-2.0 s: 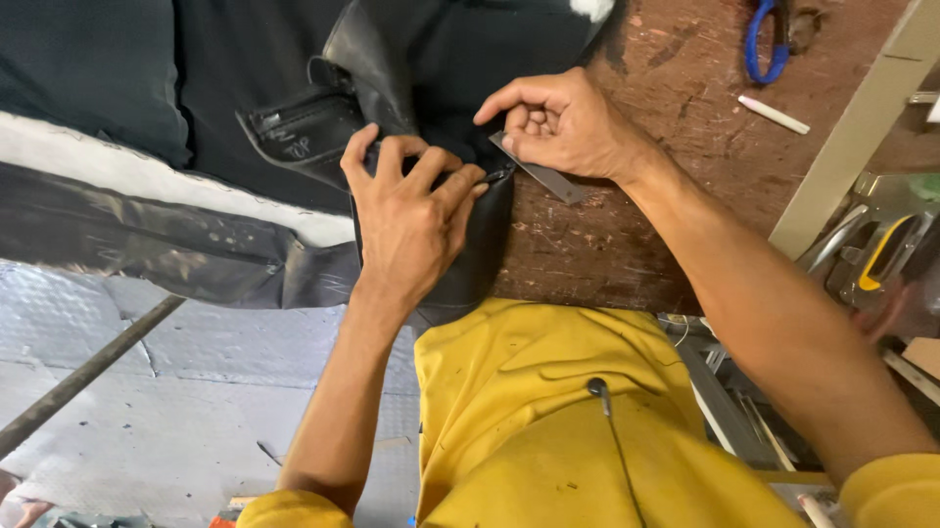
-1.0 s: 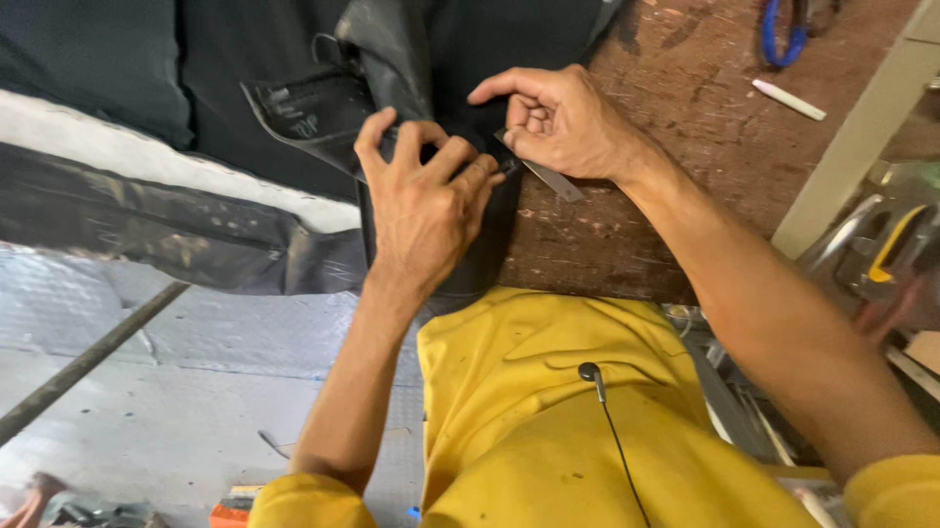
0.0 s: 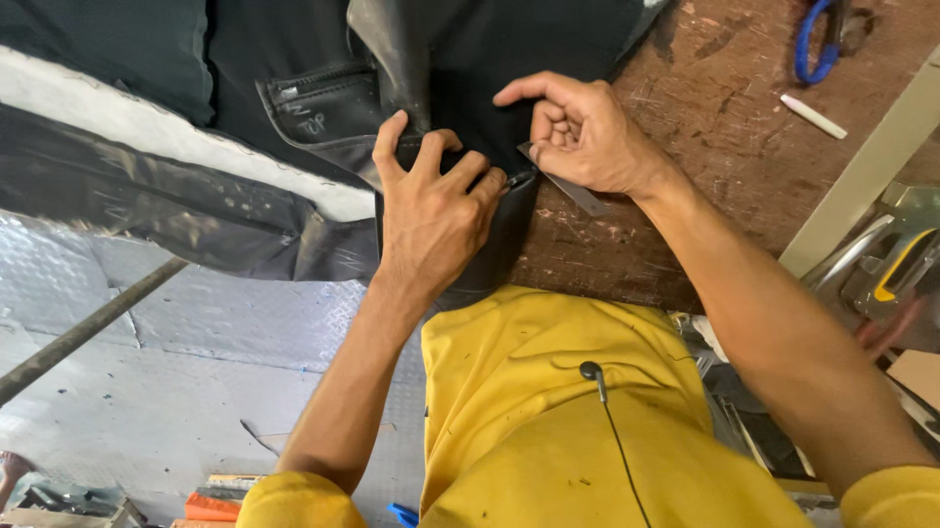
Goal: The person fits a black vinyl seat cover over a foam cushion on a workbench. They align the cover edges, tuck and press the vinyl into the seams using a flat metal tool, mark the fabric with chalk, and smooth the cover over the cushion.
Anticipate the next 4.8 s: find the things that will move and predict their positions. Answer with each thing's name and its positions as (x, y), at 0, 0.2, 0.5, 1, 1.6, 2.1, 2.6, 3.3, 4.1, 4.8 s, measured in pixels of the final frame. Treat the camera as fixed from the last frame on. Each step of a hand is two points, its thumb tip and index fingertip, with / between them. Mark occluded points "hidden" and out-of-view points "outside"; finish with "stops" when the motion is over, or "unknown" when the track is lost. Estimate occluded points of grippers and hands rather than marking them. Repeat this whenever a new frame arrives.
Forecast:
black vinyl seat cover: (301, 88) (305, 91) (310, 90) (314, 85) (301, 72) (293, 75) (287, 80) (293, 80) (290, 67) (246, 29)
flat metal blade: (564, 180) (563, 185) (555, 180) (550, 178) (620, 146) (558, 197) (554, 207) (550, 208) (543, 201) (616, 195)
left hand: (496, 188)/(498, 173) (499, 187)/(499, 173) (496, 190)/(496, 176) (472, 206)/(472, 188) (510, 189)/(514, 165) (493, 195)/(494, 182) (489, 205)/(491, 190) (489, 207)/(491, 192) (477, 213)/(479, 196) (483, 212)/(490, 181)
right hand: (534, 149)/(505, 105) (533, 152)/(497, 108) (528, 146)/(499, 91) (527, 147)/(507, 71) (612, 102)/(607, 9) (532, 161)/(519, 70) (526, 178)/(490, 108) (521, 176)/(484, 109) (514, 173)/(491, 89) (608, 161)/(589, 137)

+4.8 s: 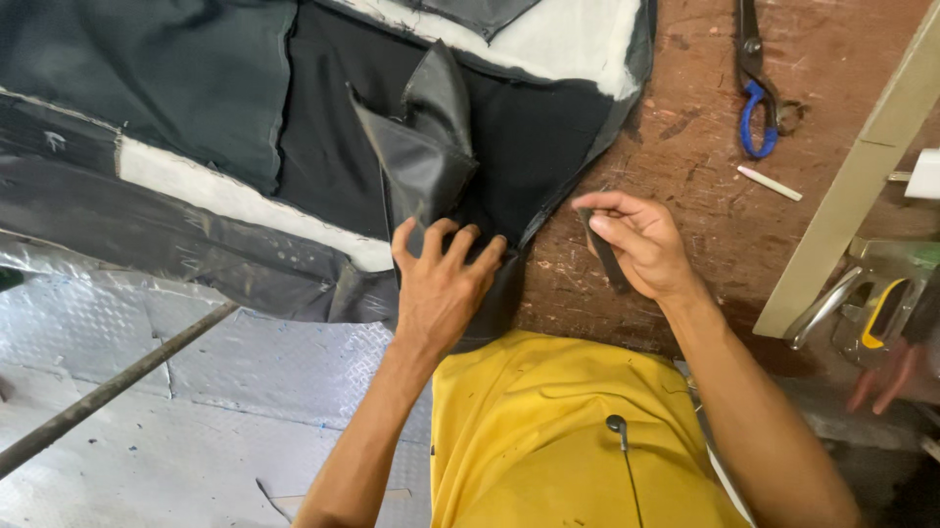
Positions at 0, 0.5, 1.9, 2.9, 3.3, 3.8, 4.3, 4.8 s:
black vinyl seat cover: (316, 132) (317, 132) (331, 164) (320, 139) (277, 112) (209, 89) (171, 58) (175, 51)
flat metal blade: (604, 251) (586, 254) (539, 266) (682, 252) (672, 253) (678, 227) (661, 224) (661, 224)
left hand: (490, 264)/(496, 240) (502, 263)/(505, 244) (499, 262)/(498, 254) (548, 223)/(536, 204) (407, 213)/(402, 204) (309, 193)/(304, 171) (284, 132)/(268, 102) (323, 161)/(307, 126)
right hand: (595, 223)/(578, 204) (573, 225)/(563, 208) (521, 238)/(513, 235) (690, 220)/(686, 204) (672, 225)/(675, 208) (671, 217)/(679, 203) (709, 216)/(718, 203) (763, 207)/(783, 190)

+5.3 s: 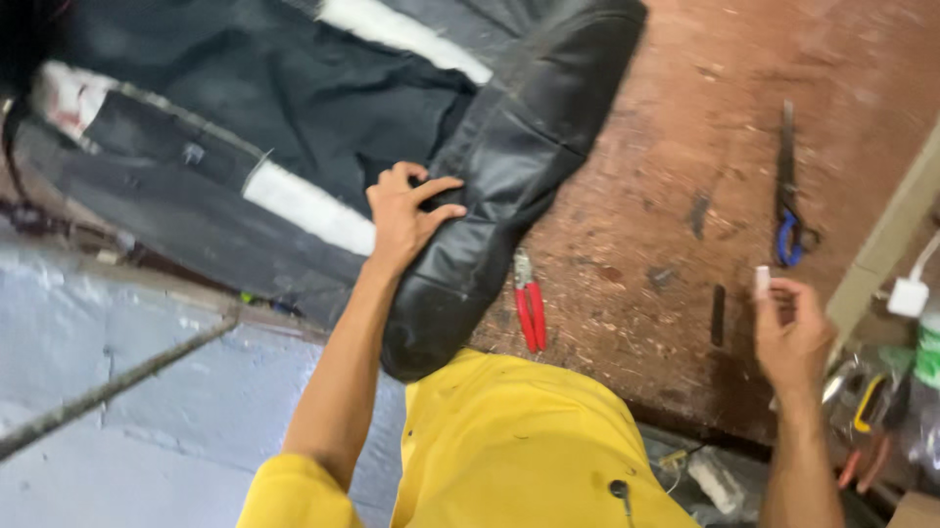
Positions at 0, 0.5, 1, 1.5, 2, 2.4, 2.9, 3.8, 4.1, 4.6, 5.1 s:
black vinyl seat cover: (316, 110) (316, 118) (306, 132) (306, 132) (306, 132) (306, 132) (306, 132) (396, 170) (402, 160) (415, 151) (430, 163)
white chalk stick: (764, 290) (463, 182) (465, 186) (467, 189) (457, 186) (460, 189) (470, 173) (794, 298) (783, 294) (778, 307) (778, 307)
left hand: (462, 215)/(455, 185) (459, 211)/(445, 178) (455, 213)/(438, 176) (455, 213)/(439, 176) (455, 213)/(439, 176) (457, 214)/(438, 176) (456, 215)/(439, 179) (662, 265)/(669, 242) (681, 238)/(687, 205) (518, 384)/(521, 341) (507, 282)/(506, 266)
right hand: (755, 288)/(762, 280) (455, 187)/(455, 176) (456, 191)/(455, 181) (457, 196)/(460, 187) (457, 192)/(459, 184) (458, 194)/(459, 186) (470, 178)/(469, 170) (795, 317)/(801, 307) (783, 306)/(792, 301) (634, 345)/(638, 336) (528, 341)/(556, 307)

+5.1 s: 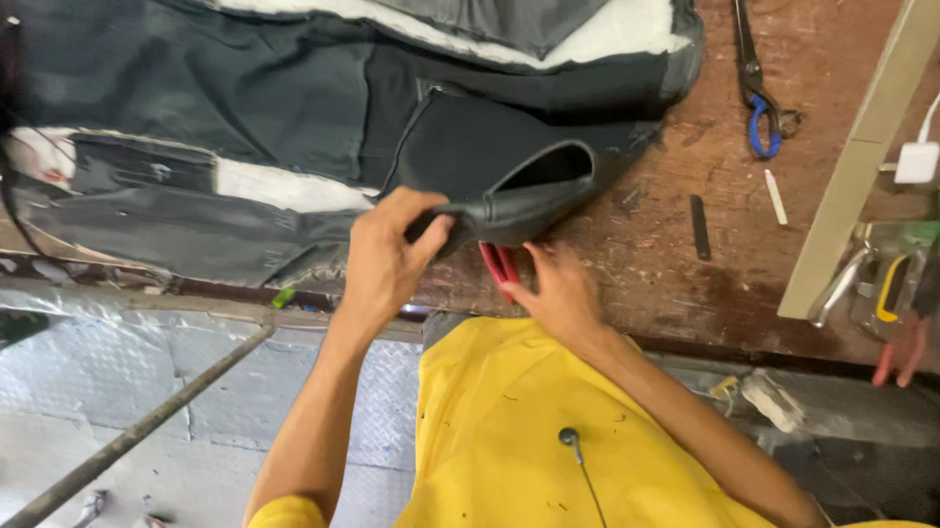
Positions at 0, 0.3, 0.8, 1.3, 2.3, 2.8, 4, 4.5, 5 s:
black vinyl seat cover: (338, 120) (333, 101) (344, 104) (360, 112) (359, 124) (367, 117) stops
flat metal blade: (701, 227) (701, 227) (701, 227) (706, 221) (631, 190) (623, 207) (613, 212) stops
red-handled cutting pliers: (498, 264) (503, 268) (826, 156) (839, 108) stops
left hand: (446, 225)/(443, 209) (456, 234)/(456, 215) (529, 296)/(529, 284) (604, 227)/(594, 196) (598, 209)/(586, 188) (587, 207)/(578, 200) (581, 217)/(575, 209) stops
right hand: (510, 286)/(532, 245) (507, 296)/(519, 266) (789, 185)/(832, 160) (689, 221)/(714, 204) (595, 165)/(588, 161) (592, 183)/(582, 181) (582, 186)/(581, 184) (579, 191)/(578, 190) (580, 193)/(577, 193)

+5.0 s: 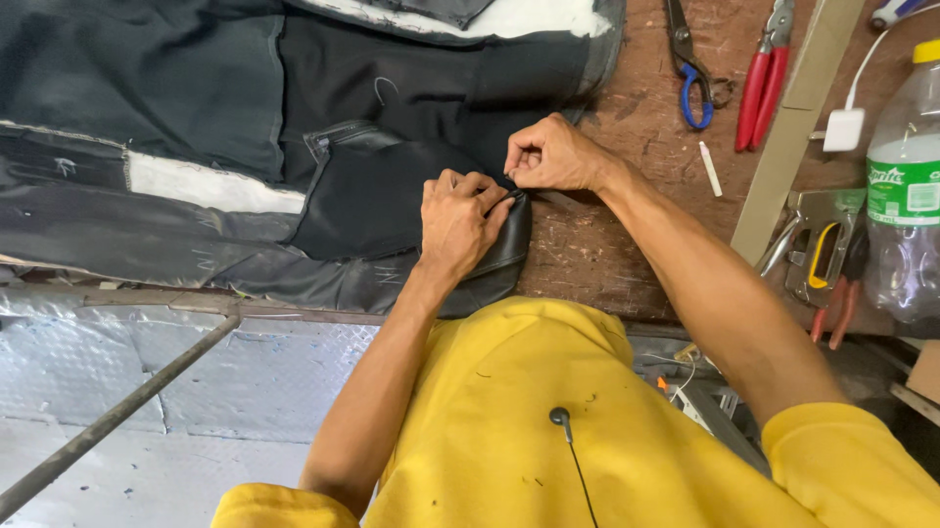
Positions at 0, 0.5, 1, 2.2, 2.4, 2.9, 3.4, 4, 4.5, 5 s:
flat metal blade: (546, 195) (534, 192) (535, 203) (523, 198) (524, 207) (517, 188) (578, 149) hidden hidden hidden
left hand: (512, 202)/(506, 193) (496, 218)/(489, 204) (512, 217)/(500, 210) (502, 219)/(492, 210) (502, 216)/(491, 207) (475, 229)/(480, 204) (538, 127)/(529, 121) (442, 201)/(409, 171) (448, 138)/(416, 91) unknown
right hand: (515, 174)/(513, 174) (507, 166)/(506, 163) (509, 180)/(507, 178) (499, 173)/(503, 171) (500, 181)/(501, 179) (499, 157)/(499, 155) (590, 131)/(581, 131) (521, 250)/(544, 211) (534, 240)/(546, 213) (513, 256)/(540, 243)

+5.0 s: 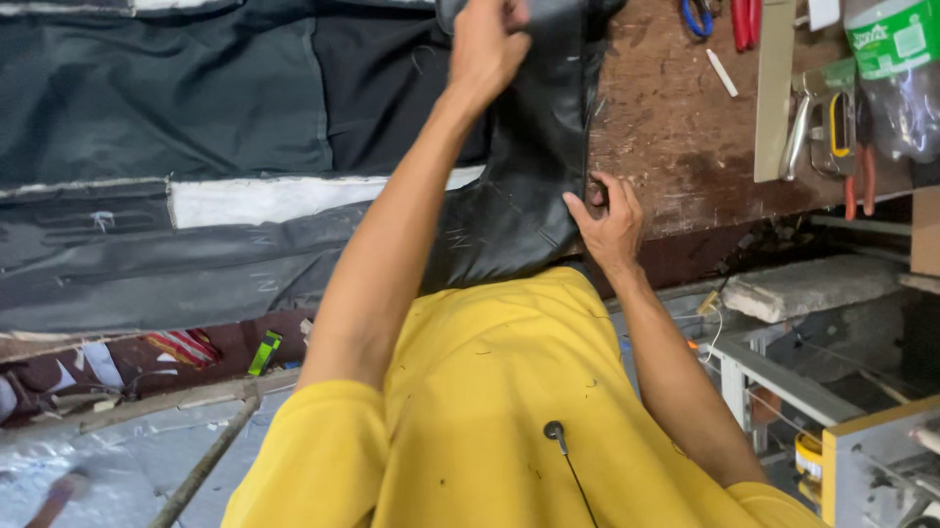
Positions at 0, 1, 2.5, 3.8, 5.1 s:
black vinyl seat cover: (316, 100) (320, 96) (345, 129) stops
flat metal blade: hidden (649, 158) (672, 159) (672, 159) (666, 153)
white chalk stick: (721, 72) (721, 72) (594, 131) (592, 169) (734, 62)
right hand: (572, 195)/(595, 174) (645, 147)/(666, 128) (577, 151)/(588, 128) (591, 171)/(594, 164) (669, 163)/(681, 139)

